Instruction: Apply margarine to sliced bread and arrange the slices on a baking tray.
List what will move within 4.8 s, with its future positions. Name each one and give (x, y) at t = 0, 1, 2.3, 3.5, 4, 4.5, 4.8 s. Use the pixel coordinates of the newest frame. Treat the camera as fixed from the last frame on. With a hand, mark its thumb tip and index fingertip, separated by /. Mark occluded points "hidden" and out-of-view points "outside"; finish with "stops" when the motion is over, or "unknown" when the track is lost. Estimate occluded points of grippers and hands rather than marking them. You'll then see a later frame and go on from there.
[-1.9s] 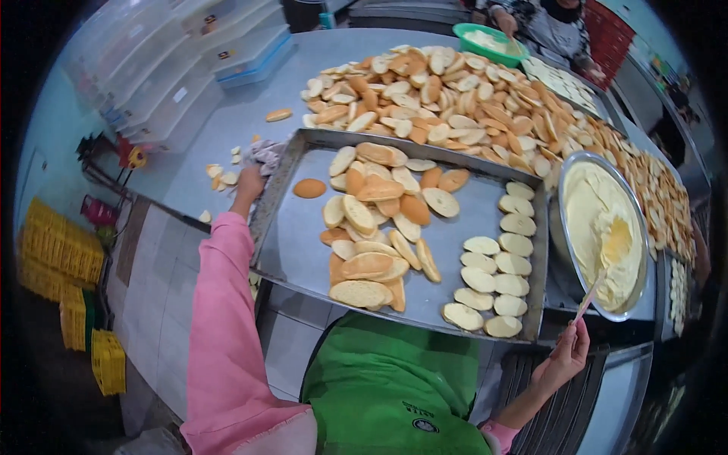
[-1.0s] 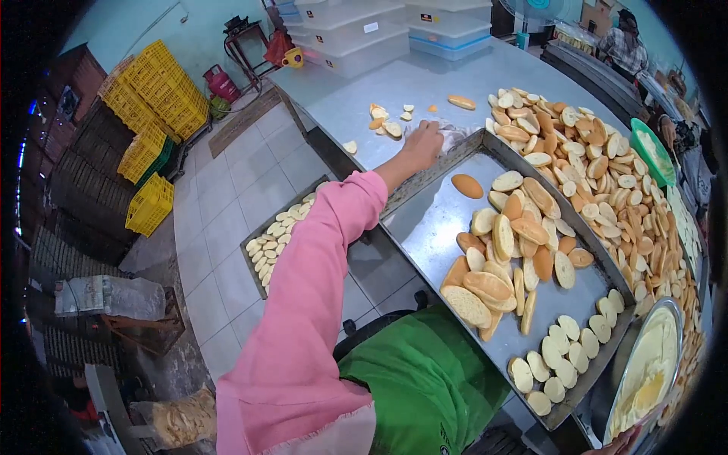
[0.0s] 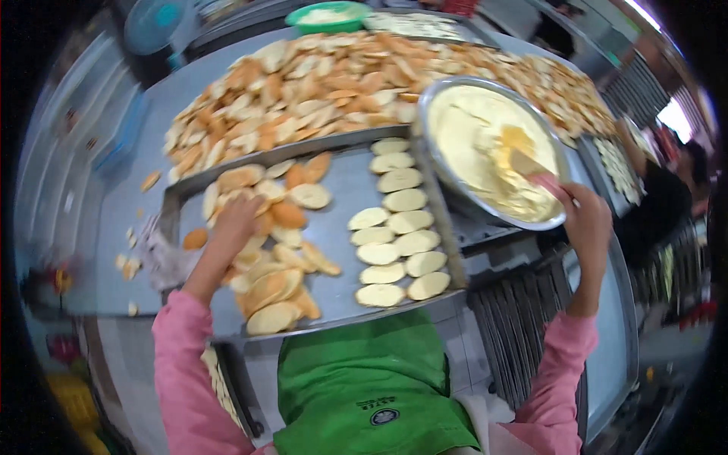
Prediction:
pink spatula: (539, 176) (463, 244) (385, 290) (469, 248) (505, 256) (505, 258) (491, 252)
oval bread slice: hidden (309, 279) (315, 279) (345, 202) (364, 191) (370, 201) (370, 201)
brown-crusted bread slice: (317, 166) (317, 166) (317, 166) (317, 166) (317, 166) (332, 163) (328, 178)
left hand: (261, 225)/(266, 198) (265, 273)/(287, 256) (317, 292)/(311, 242) (348, 212)/(323, 184) (349, 210)/(345, 187) (320, 193)/(330, 175) (299, 201)/(310, 182)
right hand: (569, 195)/(571, 190) (492, 255)/(487, 249) (412, 294)/(409, 284) (469, 276)/(457, 272) (503, 281)/(494, 272) (503, 283)/(494, 274) (492, 278)/(484, 271)

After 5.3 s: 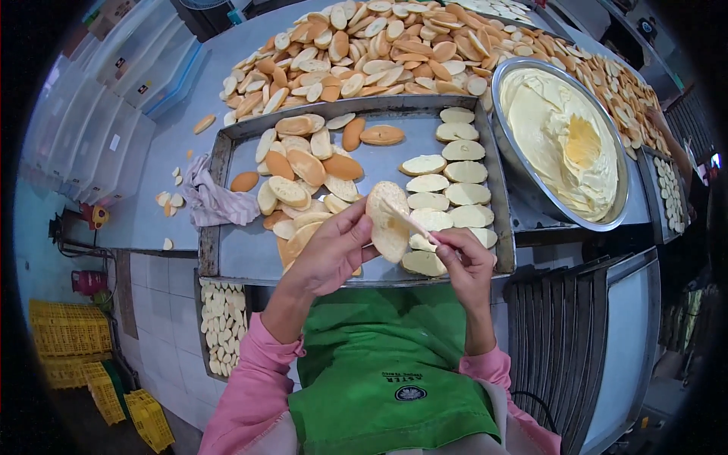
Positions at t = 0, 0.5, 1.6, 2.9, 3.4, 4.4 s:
pink spatula: (416, 226) (411, 257) (425, 287) (430, 208) (420, 244) (498, 214)
oval bread slice with a hole: (388, 222) (359, 212) (377, 252) (367, 246) (350, 224) (376, 268)
left hand: (363, 213)/(381, 196) (347, 231)/(354, 179) (361, 264)/(382, 214) (341, 245)/(363, 213) (344, 247)/(325, 194) (373, 256)/(382, 254)
right hand: (437, 249)/(435, 236) (456, 262)/(453, 250) (463, 285)/(461, 285) (470, 237)/(459, 223) (459, 270)/(450, 256) (519, 251)/(522, 238)

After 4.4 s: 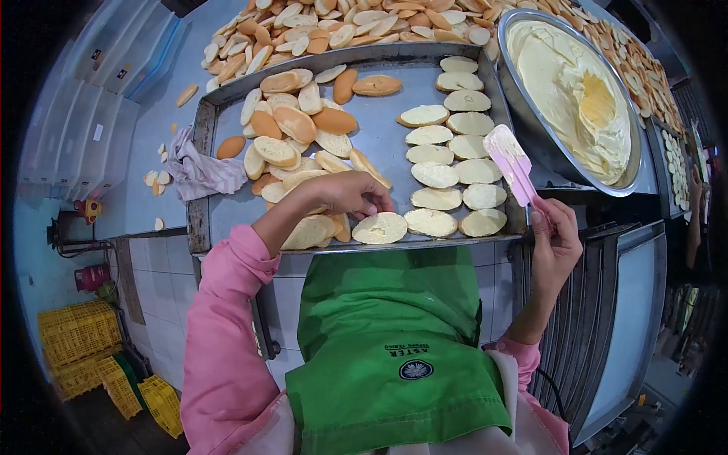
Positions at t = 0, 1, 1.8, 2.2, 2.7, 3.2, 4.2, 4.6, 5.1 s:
pink spatula: (515, 173) (620, 118) (434, 191) (437, 203) (467, 152) (464, 213) (513, 178) (493, 171) (416, 196)
long oval bread slice: hidden (267, 219) (354, 176) (351, 165) (389, 211) (387, 178) (386, 200) stops
oval bread slice: (286, 192) (286, 192) (286, 192) (286, 192) (286, 192) hidden hidden (288, 213) (349, 176)
left hand: (376, 216)/(386, 213) (265, 225)/(254, 205) (350, 200)/(345, 146) (346, 183)/(330, 139) (366, 210)/(377, 184) (364, 172)/(375, 162) (358, 185)/(364, 174) (296, 226)/(294, 208) (318, 159)/(326, 138)
right hand: (537, 215)/(541, 201) (647, 129)/(646, 136) (472, 205)/(469, 191) (466, 218)/(466, 204) (489, 187)/(494, 174) (490, 222)/(485, 214) (531, 213)/(526, 205) (516, 207)/(512, 198) (450, 222)/(442, 215)

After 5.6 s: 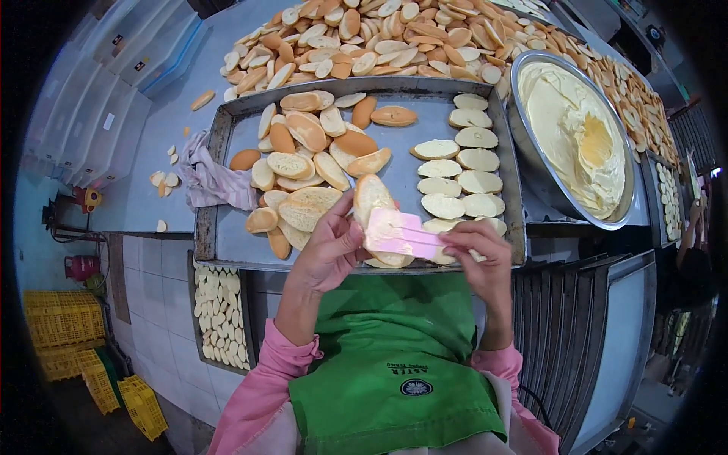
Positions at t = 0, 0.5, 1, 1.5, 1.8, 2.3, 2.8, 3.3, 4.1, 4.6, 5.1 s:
pink spatula: (411, 238) (439, 244) (440, 200) (511, 198) (520, 198) (621, 163) (606, 153) (476, 213) (429, 233) (489, 189) (543, 216)
oval bread slice: (377, 213) (373, 204) (403, 258) (389, 195) (403, 200) stops
narrow golden bread slice: (353, 238) (353, 238) (353, 238) (353, 238) (353, 238) (354, 232) (341, 224) (378, 209) (380, 203) (400, 201) (443, 129)
left hand: (362, 227)/(369, 184) (353, 214)/(353, 169) (382, 257)/(398, 209) (391, 182)/(400, 170) (392, 175)/(399, 171) (311, 253)/(333, 233) (312, 231)/(328, 214) (352, 226)/(356, 187) (371, 215)/(362, 175) (384, 200)/(390, 171) (418, 113)/(426, 111)
right hand: (454, 246)/(449, 232) (471, 253)/(470, 240) (476, 231)/(477, 216) (521, 235)/(528, 221) (531, 236)/(538, 222) (637, 184)/(636, 180) (625, 162)/(626, 170) (506, 239)/(504, 231) (462, 246)/(463, 233) (499, 228)/(504, 214) (542, 247)/(548, 236)

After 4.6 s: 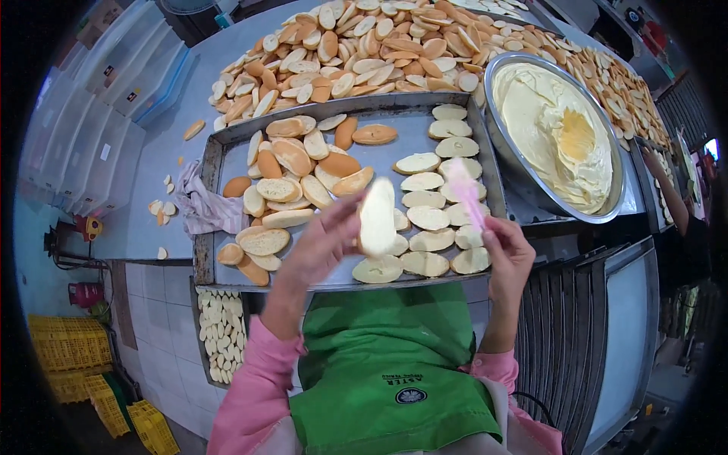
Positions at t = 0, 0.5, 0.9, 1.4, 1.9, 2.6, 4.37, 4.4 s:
pink spatula: (469, 198) (527, 218) (527, 217) (517, 208) (406, 227) (429, 240) (602, 147) (601, 142)
narrow golden bread slice: (377, 218) (418, 144) stops
brown-crusted bread slice: (374, 134) (378, 135) (381, 135) (374, 135) (392, 225) (400, 228) (405, 128) (405, 128)
left hand: (362, 219)/(369, 190) (398, 129)/(406, 126) (385, 130)/(400, 114) (373, 143)/(375, 121) (374, 223)/(381, 190) (381, 231)/(386, 192) (334, 171)/(339, 158) (331, 172)/(336, 158)
right hand: (483, 235)/(487, 220) (528, 249)/(534, 238) (528, 249)/(534, 238) (521, 247)/(517, 236) (436, 253)/(437, 238) (464, 258)/(466, 246) (621, 192)/(622, 188) (621, 177)/(621, 173)

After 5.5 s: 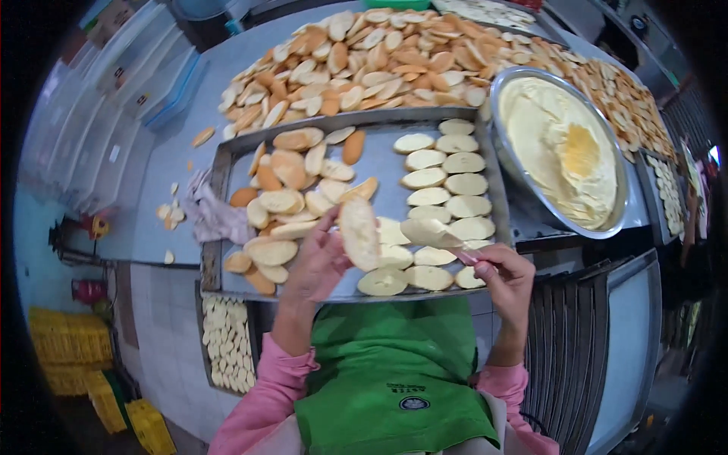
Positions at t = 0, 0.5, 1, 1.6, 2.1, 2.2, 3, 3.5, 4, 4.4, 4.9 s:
pink spatula: (448, 242) (427, 241) (411, 242) (413, 280) (390, 231) (390, 224) (492, 230) (505, 230) (508, 223) (483, 208) (483, 212)
brown-crusted bread slice: (359, 233) (364, 234) (392, 263) (363, 255) (325, 251) (329, 252) (376, 127) (370, 192) (381, 210) stops
left hand: (337, 232)/(348, 202) (348, 247)/(350, 200) (376, 263)/(386, 221) (345, 268)/(361, 216) (318, 261)/(316, 211) (320, 264)/(317, 212) (376, 138)/(362, 118) (364, 199)/(362, 172) (364, 191)/(367, 178) (362, 189)/(363, 182) (358, 190)/(356, 182)
right hand: (477, 264)/(477, 254) (458, 265)/(460, 253) (447, 256)/(449, 244) (450, 281)/(448, 281) (419, 254)/(420, 249) (413, 252)/(416, 245) (494, 264)/(494, 258) (506, 262)/(505, 258) (509, 252)/(506, 246) (492, 238)/(484, 239) (493, 240)/(484, 247)

